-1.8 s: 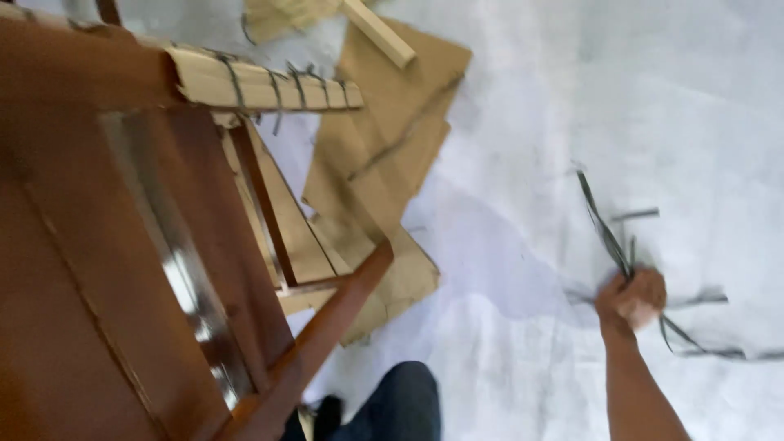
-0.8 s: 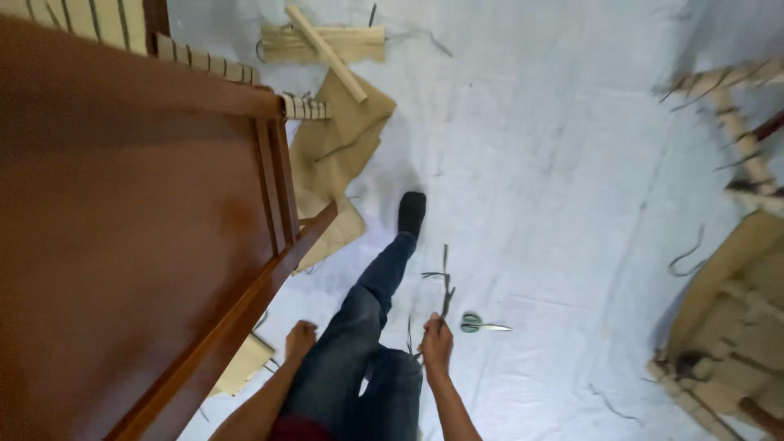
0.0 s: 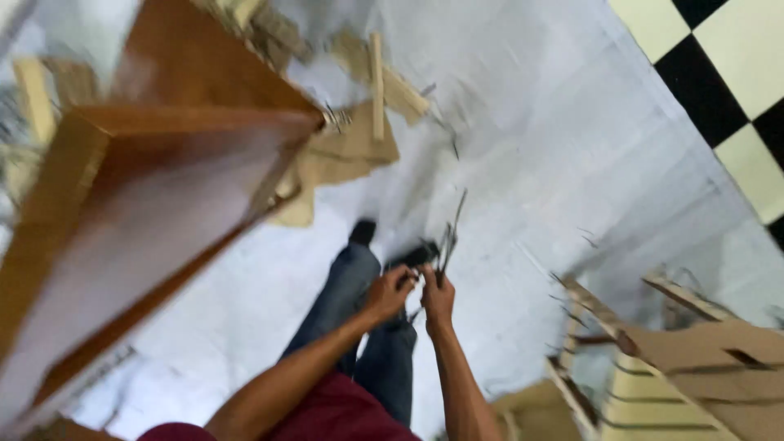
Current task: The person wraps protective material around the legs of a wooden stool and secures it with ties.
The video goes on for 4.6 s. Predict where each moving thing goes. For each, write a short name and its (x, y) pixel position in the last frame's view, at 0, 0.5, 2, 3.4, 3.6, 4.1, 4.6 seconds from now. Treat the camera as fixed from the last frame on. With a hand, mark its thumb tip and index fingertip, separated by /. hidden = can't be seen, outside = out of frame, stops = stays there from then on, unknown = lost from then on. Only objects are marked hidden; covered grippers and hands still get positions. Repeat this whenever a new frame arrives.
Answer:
bundle of grey ties: (443, 260) (465, 167) (423, 53) (426, 57) (429, 62) (425, 92) (413, 99)
narrow folded cardboard strip: (377, 88) (377, 88) (407, 128) (388, 163) stops
thin grey tie: (450, 135) (450, 135) (450, 135) (450, 135) (376, 75) (414, 112) hidden
left hand: (413, 280)/(411, 277) (412, 249)/(407, 239) (419, 120)/(396, 133) (397, 85)/(374, 78) (419, 95)/(401, 85) (437, 116)/(427, 104) (372, 160)/(363, 165)
right hand: (430, 266)/(420, 274) (459, 155)/(455, 174) (410, 56)/(417, 59) (414, 62)/(419, 64) (417, 67)/(419, 72) (418, 101)/(427, 97) (415, 98)/(408, 94)

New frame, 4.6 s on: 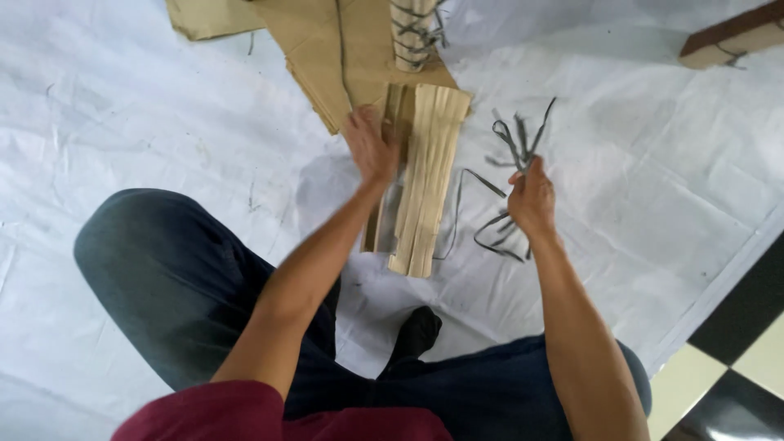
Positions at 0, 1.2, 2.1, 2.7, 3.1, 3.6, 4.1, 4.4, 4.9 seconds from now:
bundle of grey ties: (519, 174) (445, 193) (245, 344) outside hidden hidden hidden hidden hidden
narrow folded cardboard strip: (385, 169) (412, 170) (187, 295) outside hidden hidden hidden hidden hidden
wide creased cardboard strip: (428, 179) (438, 170) (190, 265) outside hidden hidden hidden hidden hidden
long grey tie: (343, 67) (400, 134) (61, 216) hidden hidden hidden hidden hidden hidden
left hand: (390, 127)/(376, 112) (418, 196)/(410, 198) (1, 382)/(27, 374) unknown
right hand: (522, 177)/(525, 163) (427, 196)/(434, 202) (220, 359)/(247, 317) outside unknown

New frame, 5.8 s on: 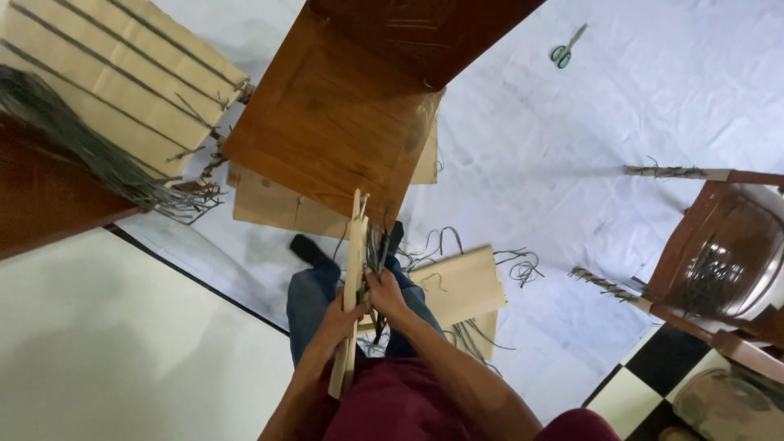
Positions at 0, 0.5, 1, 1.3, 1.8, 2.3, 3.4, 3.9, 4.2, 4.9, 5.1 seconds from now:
bundle of grey ties: (380, 272) (358, 261) (371, 190) (397, 193) (367, 245) (346, 262) (352, 252) (350, 253) (343, 254) stops
narrow folded cardboard strip: (358, 288) (296, 271) (297, 191) (295, 186) (309, 223) (303, 239) (319, 231) stops
wide creased cardboard strip: (350, 292) (288, 268) (287, 192) (267, 190) (292, 225) (291, 235) (323, 221) (321, 225) stops
left hand: (367, 305)/(361, 295) (306, 286)/(303, 276) (313, 218)/(307, 214) (324, 238)/(320, 233) (328, 259)/(324, 253) (318, 248)/(308, 240) (337, 230)/(319, 226) (338, 236)/(327, 228) (345, 228)/(340, 225) stops
right hand: (366, 270)/(362, 276) (360, 254)/(356, 263) (379, 200)/(378, 206) (398, 200)/(397, 206) (380, 228)/(377, 228) (347, 241)/(350, 238) (353, 233)/(358, 232) (356, 232)/(358, 231) (347, 237)/(348, 235) stops

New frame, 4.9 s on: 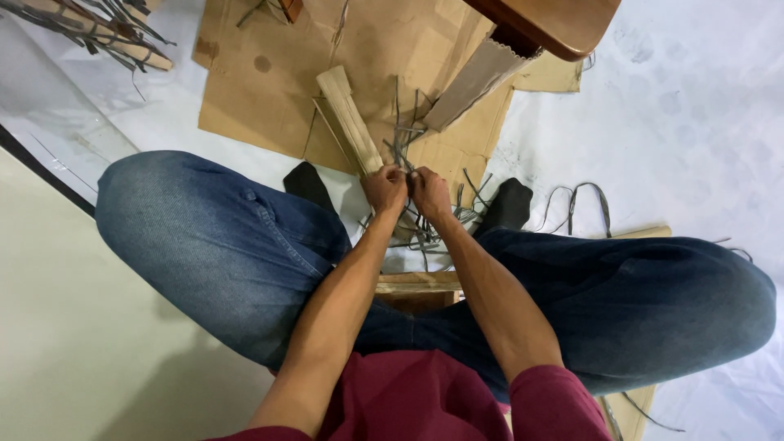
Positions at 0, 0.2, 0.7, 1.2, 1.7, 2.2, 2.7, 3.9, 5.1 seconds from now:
bundle of grey ties: (410, 178) (411, 178) (411, 180) (517, 225) stops
flat grey tie: hidden hidden hidden (375, 157) (474, 102) (516, 71) (513, 73) (493, 79) (477, 80)
left hand: (402, 169)/(397, 168) (405, 167)/(399, 167) (402, 161)/(398, 164) (376, 161)/(373, 169) (441, 87)/(435, 78) (483, 10)/(482, 34) (476, 25)/(489, 34) (483, 68)/(484, 59) (476, 102)/(472, 100)
right hand: (413, 172)/(413, 176) (413, 171)/(412, 171) (406, 173)/(409, 175) (460, 163)/(454, 161) (579, 49)/(559, 54) (542, 41)/(537, 53) (535, 39)/(530, 46) (530, 79)/(531, 74) (503, 90)/(505, 72)

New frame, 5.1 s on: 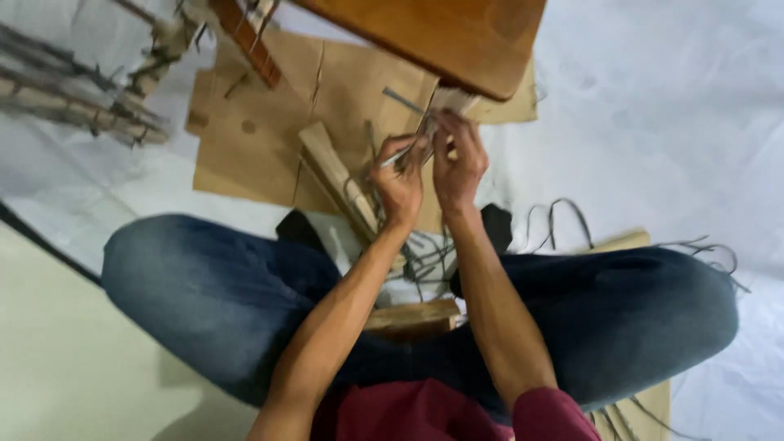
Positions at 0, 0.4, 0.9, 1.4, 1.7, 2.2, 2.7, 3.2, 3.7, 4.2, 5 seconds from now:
flat grey tie: (419, 123) (426, 131) (430, 118) (439, 123) (433, 117) (445, 110) (444, 106) (439, 106) (439, 108) (441, 112) (438, 118)
left hand: (421, 140)/(418, 138) (439, 142)/(431, 136) (417, 121)/(428, 111) (444, 112)/(429, 120) (418, 102)/(421, 108) (409, 78)/(411, 86) (401, 81)/(406, 85) (402, 81)/(405, 83) (427, 102)/(418, 96) (430, 103)/(424, 107) (424, 113)/(425, 117)
right hand: (442, 128)/(440, 114) (430, 131)/(430, 107) (437, 130)/(432, 116) (439, 132)/(443, 131) (439, 132)/(441, 131) (482, 127)/(483, 130) (484, 118)/(508, 110) (453, 118)/(449, 126) (452, 120)/(448, 128) (443, 124)/(439, 132) (435, 127)/(429, 135)

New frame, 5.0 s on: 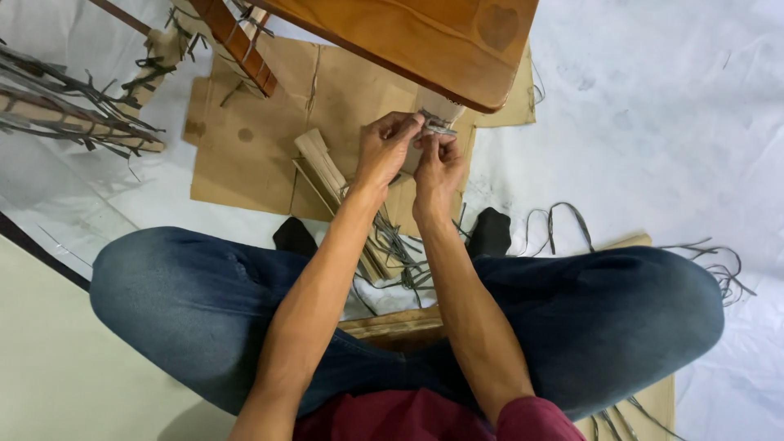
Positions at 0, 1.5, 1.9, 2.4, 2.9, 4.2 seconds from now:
bundle of grey ties: (394, 243) (394, 243) (383, 212) (381, 212) (397, 235) (397, 235)
flat grey tie: (434, 125) (435, 109) stops
flat grey tie: hidden hidden hidden hidden (396, 197) (471, 146)
left hand: (420, 120)/(422, 124) (383, 111)/(383, 100) (386, 200)/(382, 188) (382, 207)/(374, 193) (392, 187)/(387, 177) (412, 103)/(416, 81)
right hand: (431, 133)/(425, 141) (455, 164)/(442, 164) (400, 212)/(400, 214) (382, 222)/(383, 225) (411, 193)/(403, 198) (458, 88)/(453, 102)

